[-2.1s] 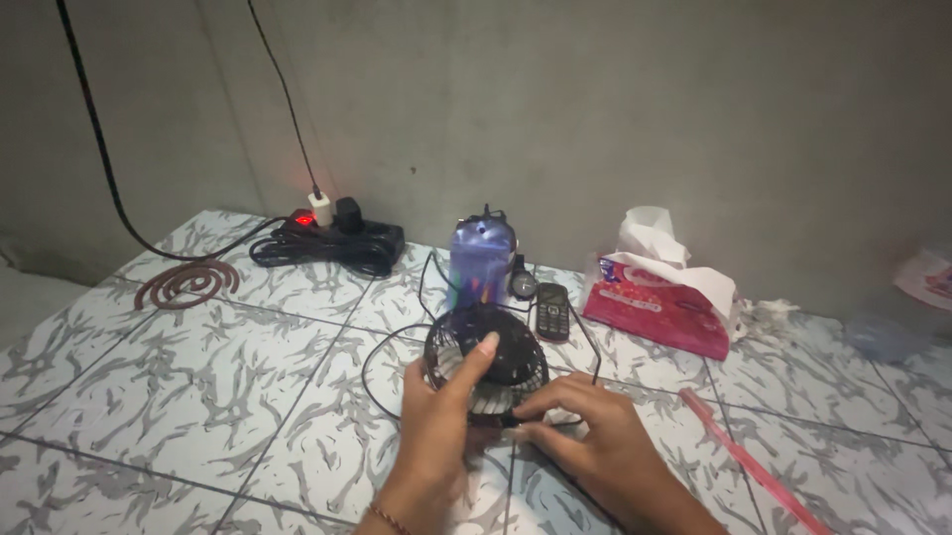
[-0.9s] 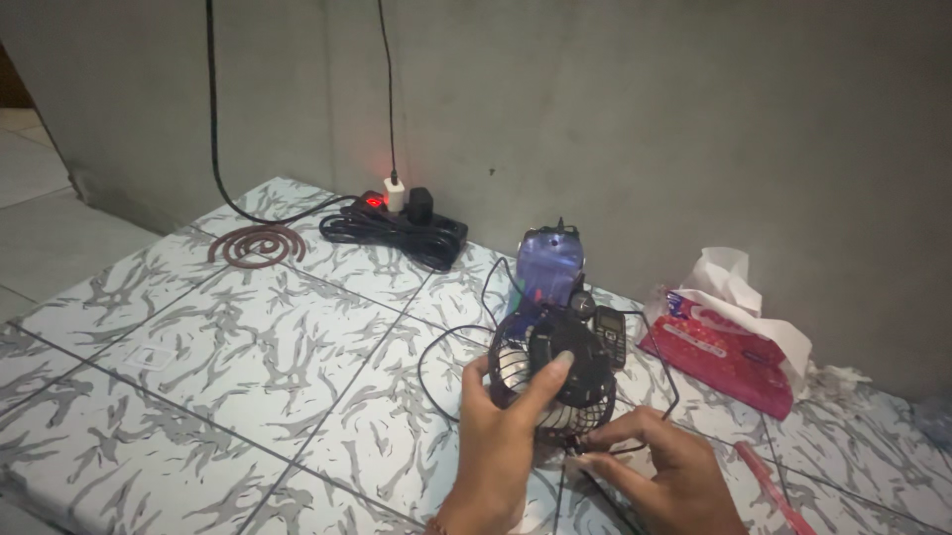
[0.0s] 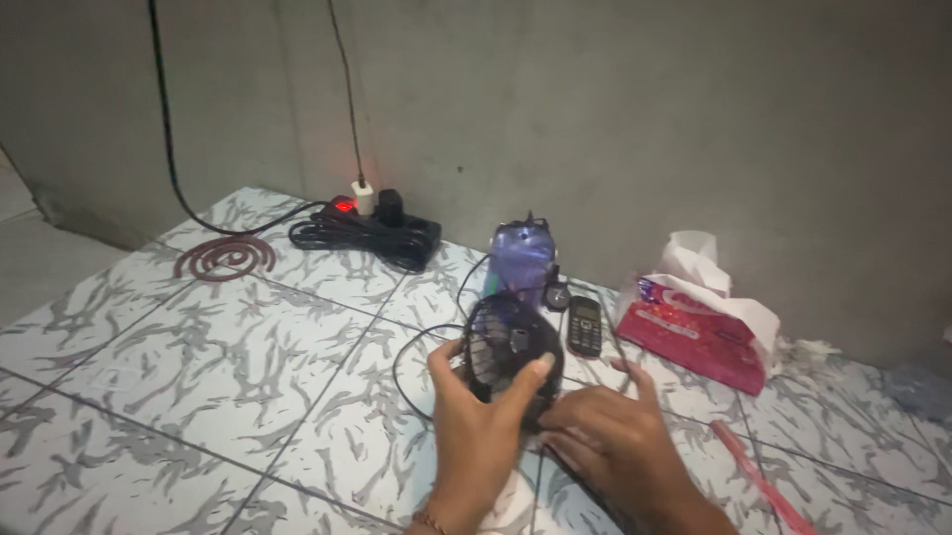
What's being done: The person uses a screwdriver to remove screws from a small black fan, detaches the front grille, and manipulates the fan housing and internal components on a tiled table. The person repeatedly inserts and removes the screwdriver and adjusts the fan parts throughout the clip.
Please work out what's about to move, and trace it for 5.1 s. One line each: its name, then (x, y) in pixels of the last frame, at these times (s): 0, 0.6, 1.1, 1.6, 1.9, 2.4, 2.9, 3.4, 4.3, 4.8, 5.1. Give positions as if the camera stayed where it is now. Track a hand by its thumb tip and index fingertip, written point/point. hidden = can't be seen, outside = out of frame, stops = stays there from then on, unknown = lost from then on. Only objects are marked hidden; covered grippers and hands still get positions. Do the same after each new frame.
long red-handled screwdriver: (607, 513) (633, 524) (647, 533) (653, 522) (650, 522) (659, 529) (627, 529) outside (666, 514) stops
left hand: (541, 361)/(475, 336) (546, 363)/(473, 339) (543, 370)/(474, 365) (532, 386)/(471, 363) (547, 409)/(507, 296) (541, 428)/(504, 318) (540, 412)/(492, 317) (542, 408)/(488, 319) (541, 411)/(492, 319) (547, 412)/(493, 320) (553, 414)/(496, 322)
right hand: (549, 447)/(552, 426) (560, 436)/(564, 417) (561, 430)/(567, 410) (554, 428)/(562, 407) (551, 427)/(564, 409) (552, 425)/(570, 412) (600, 510)/(618, 485) outside/(645, 533) outside/(671, 512) outside/(668, 501) outside/(665, 510)

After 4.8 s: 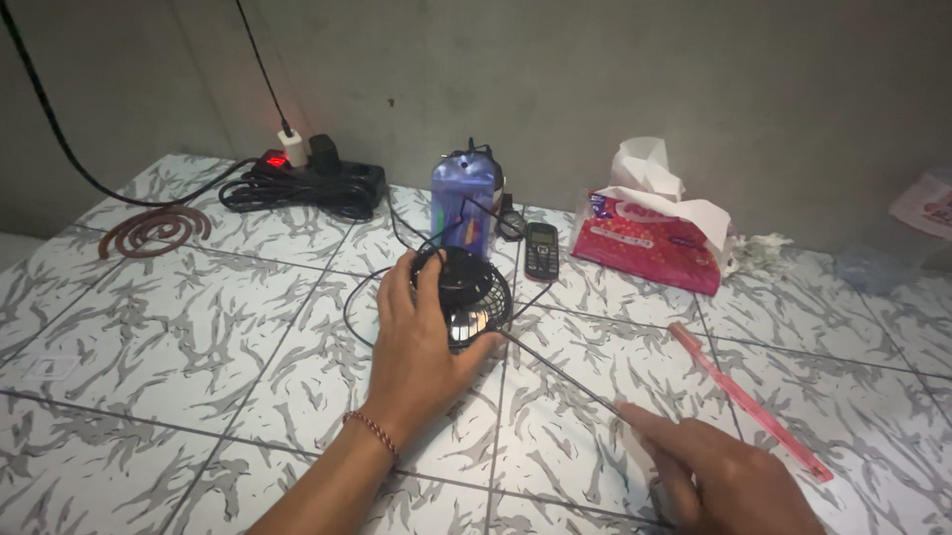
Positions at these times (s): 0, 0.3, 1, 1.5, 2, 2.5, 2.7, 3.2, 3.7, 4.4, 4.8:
long red-handled screwdriver: (628, 421) (631, 419) (623, 421) (619, 413) (615, 424) (642, 398) (646, 392) (646, 405) (644, 399) (640, 390) (634, 402)
right hand: (657, 462)/(623, 406) (641, 446)/(623, 414) (624, 411)/(603, 391) (621, 398)/(603, 370) (586, 399)/(575, 377) (574, 375)/(578, 366) (569, 376)/(572, 350) (554, 381)/(555, 358) (546, 356)/(542, 350) (538, 351)/(543, 348) (531, 355)/(541, 350)

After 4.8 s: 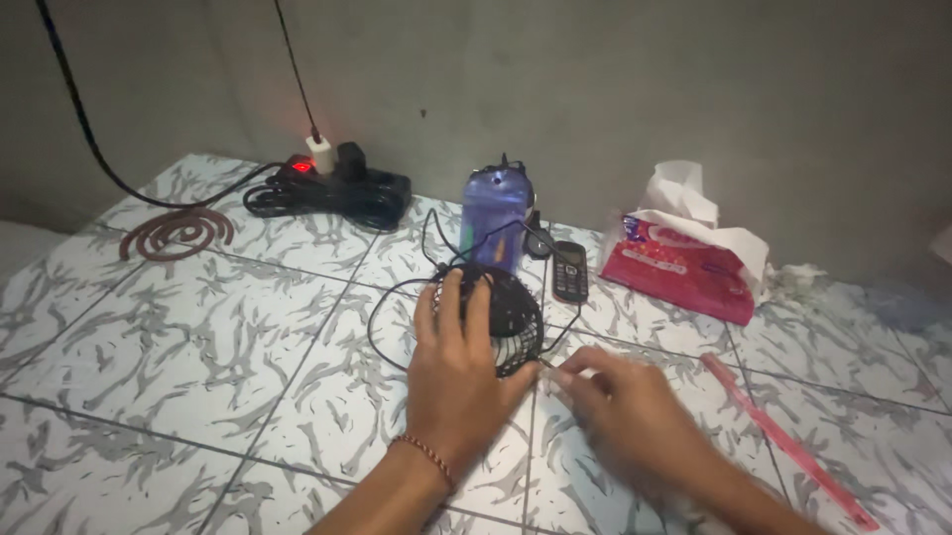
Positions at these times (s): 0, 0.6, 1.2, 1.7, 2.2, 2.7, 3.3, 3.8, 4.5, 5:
small black desk fan: (489, 318) (488, 320) (490, 321) (488, 323) (485, 314) (490, 320) (495, 332) (503, 294) (511, 298) (513, 294)
long red-handled screwdriver: (663, 434) (661, 436) (657, 441) (660, 441) (658, 449) (660, 452) (721, 447) (789, 442) stops
left hand: (529, 368)/(469, 281) (531, 371)/(472, 283) (537, 374)/(480, 285) (537, 375)/(481, 284) (529, 376)/(482, 282) (532, 362)/(449, 270) (464, 294)/(429, 262) (493, 253)/(467, 274) (452, 242)/(468, 259) (400, 270)/(454, 283)
right hand: (559, 381)/(569, 375) (561, 374)/(574, 390) (565, 393)/(571, 383) (558, 377)/(566, 377) (542, 376)/(552, 395) (590, 346)/(596, 335) (550, 284)/(519, 308) (580, 273)/(551, 303) (593, 252)/(557, 301) (543, 332)/(556, 266)

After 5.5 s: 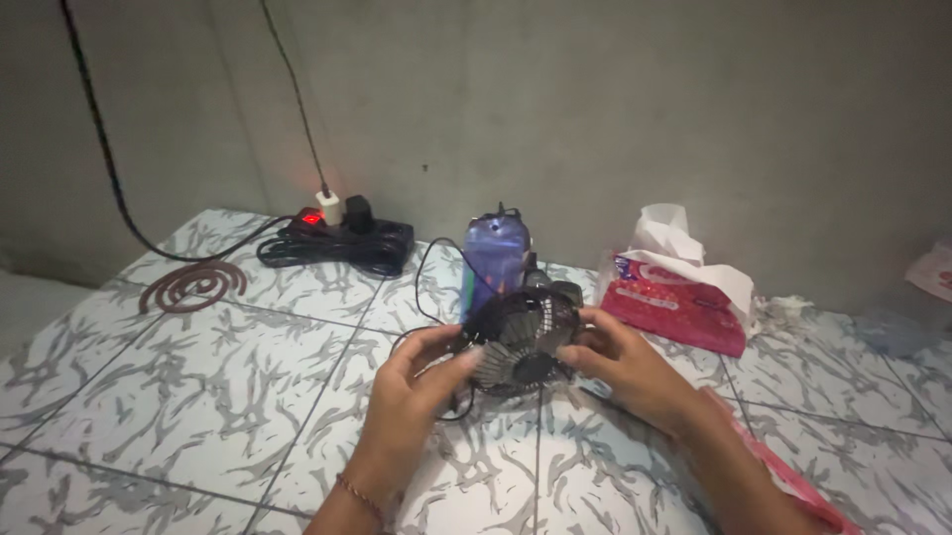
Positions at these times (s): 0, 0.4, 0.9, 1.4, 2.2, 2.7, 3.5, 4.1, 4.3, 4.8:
small black desk fan: (519, 342) (464, 357) (464, 377) (457, 348) (457, 338) stops
long red-handled screwdriver: (784, 492) (784, 492) (784, 492) (711, 485) (651, 483) (635, 497) (678, 491) (669, 520) (699, 490) (689, 482)
left hand: (463, 357)/(458, 333) (403, 316)/(431, 313) (504, 442)/(412, 299) (514, 402)/(423, 292) (510, 386)/(426, 281) (507, 384)/(424, 271) (500, 382)/(425, 274) stops
right hand: (563, 353)/(560, 324) (527, 408)/(530, 369) (635, 440)/(649, 397) (637, 448)/(624, 418) (627, 434)/(596, 415) (607, 468)/(583, 476) (666, 510)/(630, 450) (644, 519)/(610, 468) (689, 509)/(629, 443) (667, 496)/(622, 426)

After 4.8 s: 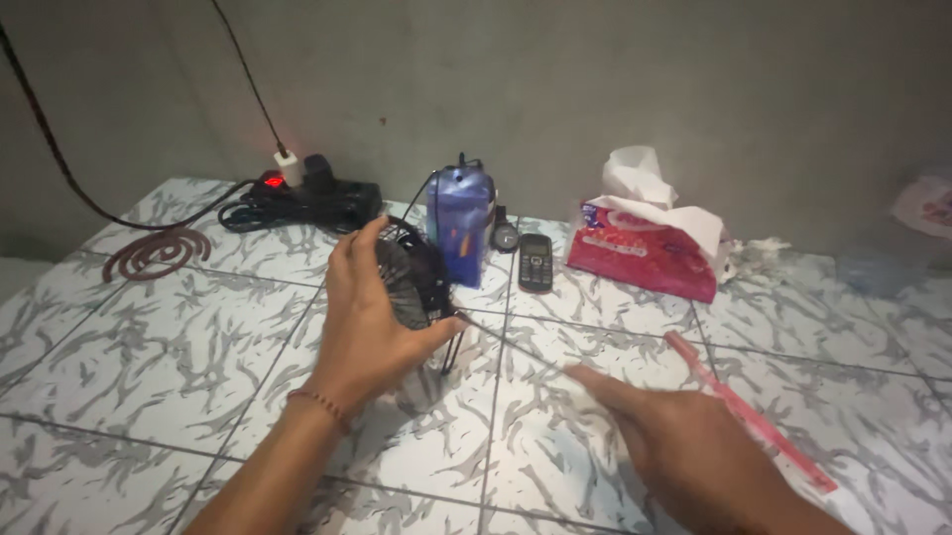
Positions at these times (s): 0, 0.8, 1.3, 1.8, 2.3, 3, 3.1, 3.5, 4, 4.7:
small black desk fan: (408, 281) (405, 280) (407, 284) (404, 283) (395, 292) (470, 302) (463, 299) (460, 309) (437, 307) (448, 288)
long red-handled screwdriver: (613, 397) (612, 392) (615, 406) (587, 399) (512, 390) (529, 322) (544, 322) (558, 342) (558, 346) (659, 374)
left hand: (454, 325)/(376, 218) (458, 325)/(375, 221) (459, 325)/(374, 220) (448, 330)/(360, 218) (328, 256)/(356, 253) (441, 377)/(443, 345) (436, 364)/(432, 348) (446, 354)/(485, 219) (464, 354)/(448, 211) (470, 326)/(457, 251)
right hand: (623, 425)/(582, 362) (612, 424)/(556, 354) (587, 418)/(544, 350) (555, 384)/(534, 362) (448, 349)/(454, 301) (502, 246)/(479, 272) (514, 254)/(498, 274) (556, 308)/(530, 300) (552, 343)/(539, 338) (662, 391)/(643, 373)

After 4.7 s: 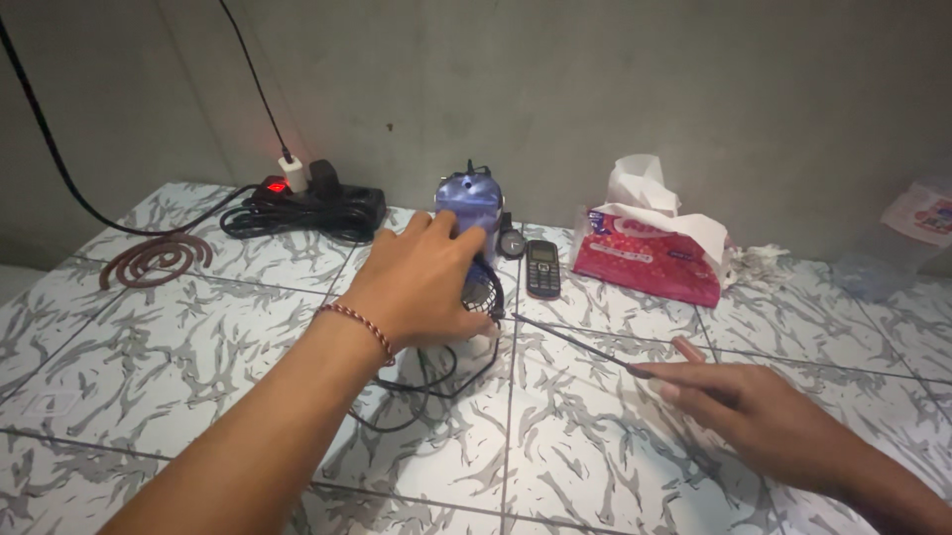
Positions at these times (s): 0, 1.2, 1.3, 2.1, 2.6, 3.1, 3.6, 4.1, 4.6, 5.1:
long red-handled screwdriver: (665, 379) (656, 396) (656, 396) (652, 401) (662, 380) (660, 385) (660, 394) (666, 385) stops
left hand: (483, 331)/(470, 258) (480, 340)/(472, 274) (481, 341)/(473, 272) (481, 342)/(475, 275) (482, 344)/(475, 283) (483, 346)/(477, 274) stops
right hand: (668, 395)/(648, 379) (663, 401)/(639, 396) (666, 402)/(643, 397) (656, 404)/(631, 400) (687, 402)/(645, 360) (648, 399)/(643, 377) (611, 378)/(602, 378) (595, 374)/(594, 364) (581, 373)/(587, 363) (567, 363)/(576, 357)

